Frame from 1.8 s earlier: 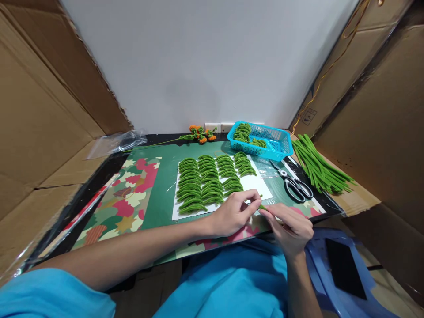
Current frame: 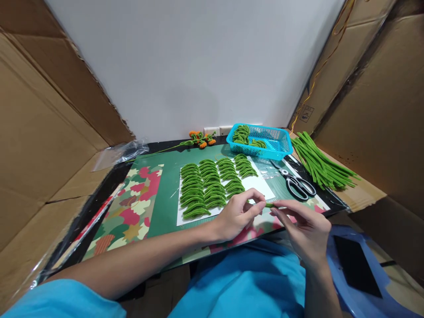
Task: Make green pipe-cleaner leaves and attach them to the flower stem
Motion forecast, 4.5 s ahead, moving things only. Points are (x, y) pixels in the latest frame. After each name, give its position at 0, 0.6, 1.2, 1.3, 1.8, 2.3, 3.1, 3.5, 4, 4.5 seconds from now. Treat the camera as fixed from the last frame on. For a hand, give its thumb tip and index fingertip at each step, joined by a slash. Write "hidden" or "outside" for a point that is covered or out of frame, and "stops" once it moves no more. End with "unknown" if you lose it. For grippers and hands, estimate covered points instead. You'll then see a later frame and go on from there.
right hand: (274, 210)/(274, 205) (273, 211)/(271, 208) (269, 208)/(267, 210) (268, 208)/(265, 210) (267, 207)/(264, 208) (270, 205)/(267, 205) (268, 207)/(264, 203) (272, 206)/(272, 202) (270, 209)/(266, 208) (269, 209)/(268, 206)

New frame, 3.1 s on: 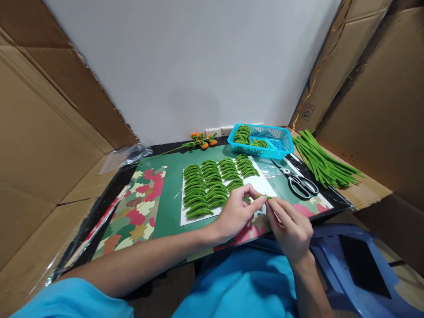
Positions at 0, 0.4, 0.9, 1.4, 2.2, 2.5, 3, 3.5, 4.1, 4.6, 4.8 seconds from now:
small green pipe-cleaner leaf: (268, 198) (269, 201) (267, 203) (268, 203) (267, 203) (267, 205) (269, 206) (269, 200) (268, 202) (267, 207) (266, 206)
left hand: (272, 198)/(260, 202) (276, 201)/(265, 202) (275, 205)/(264, 204) (272, 203)/(264, 204) (264, 203)/(264, 205) (269, 204)/(264, 205) (263, 205)/(268, 209) (271, 199)/(265, 202) (270, 206)/(263, 210) (269, 211)/(262, 215) (268, 208)/(263, 214)
right hand: (270, 206)/(265, 202) (273, 205)/(273, 201) (272, 207)/(267, 207) (270, 208)/(269, 204) (270, 207)/(266, 209) (271, 209)/(266, 210) (273, 205)/(272, 220) (275, 202)/(272, 210) (273, 204)/(267, 205) (272, 208)/(270, 213) (273, 207)/(270, 211)

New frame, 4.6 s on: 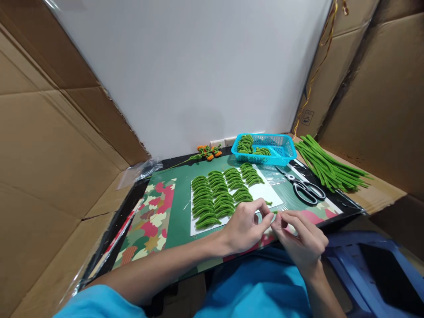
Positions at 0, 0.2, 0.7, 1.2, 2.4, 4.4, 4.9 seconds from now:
long green pipe cleaner: hidden hidden hidden hidden hidden (330, 145) (318, 158)
left hand: (276, 217)/(270, 221) (274, 214)/(270, 220) (275, 216)/(266, 230) (284, 256)/(269, 256) (285, 254)/(273, 255) (283, 254)/(274, 255) (265, 194)/(269, 167)
right hand: (279, 214)/(276, 219) (279, 213)/(276, 217) (275, 207)/(278, 217) (280, 202)/(286, 213) (352, 172)/(354, 173) (342, 148)/(346, 147) (355, 191)/(354, 191)

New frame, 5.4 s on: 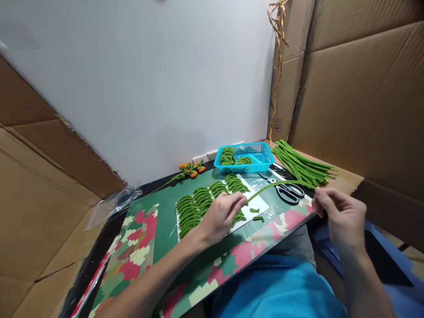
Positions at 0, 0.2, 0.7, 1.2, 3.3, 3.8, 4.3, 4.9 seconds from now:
long green pipe cleaner: (280, 183) (276, 179) (269, 199) (278, 200) hidden hidden (270, 205) (287, 212)
left hand: (245, 200)/(244, 211) (243, 197)/(238, 210) (260, 207)/(253, 224) (264, 215)/(262, 221) unknown
right hand: (316, 191)/(315, 202) (312, 190)/(307, 207) (267, 213)/(262, 213) (274, 207)/(271, 205) unknown

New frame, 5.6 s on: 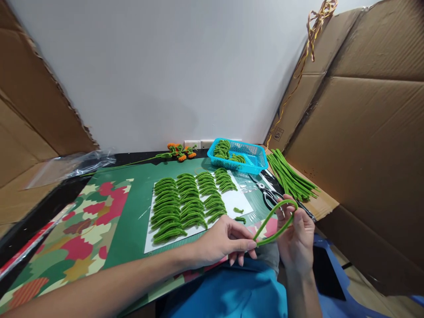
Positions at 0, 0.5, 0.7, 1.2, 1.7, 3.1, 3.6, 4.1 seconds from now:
left hand: (260, 246)/(256, 256) (259, 239)/(255, 248) (259, 238)/(253, 247) (257, 230)/(249, 239) (255, 227)/(247, 238) (255, 226)/(246, 236) stops
right hand: (298, 208)/(288, 212) (305, 211)/(297, 210) (304, 210)/(297, 208) (300, 208)/(298, 208) (299, 207)/(299, 207) (302, 205)/(292, 200) (299, 204)/(293, 202) (301, 206)/(297, 206)

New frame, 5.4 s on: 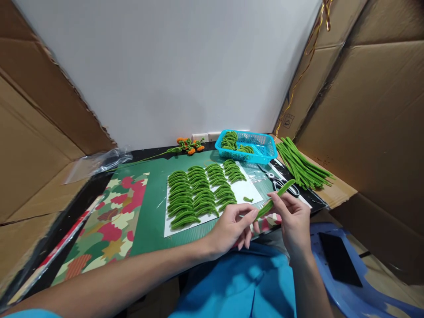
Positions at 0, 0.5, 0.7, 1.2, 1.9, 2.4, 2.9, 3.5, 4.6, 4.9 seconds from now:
long green pipe cleaner: (274, 200) (259, 200) (255, 205) (259, 202) (258, 204) (259, 204) (262, 203) (254, 203) stops
left hand: (260, 210)/(260, 222) (252, 187)/(261, 196) (258, 194)/(261, 204) (257, 194)/(260, 205) (258, 200)/(260, 211) (256, 198)/(255, 205) (258, 199)/(252, 205) (255, 203)/(251, 207) (255, 209)/(251, 213) (261, 200)/(252, 207)
right hand: (271, 195)/(268, 195) (264, 212)/(256, 215) (256, 214)/(249, 216) (262, 207)/(266, 209) (262, 207)/(264, 211) (260, 209)/(259, 202) (265, 203)/(265, 203) (253, 209)/(247, 210) (251, 214)/(250, 214) (260, 208)/(256, 200)

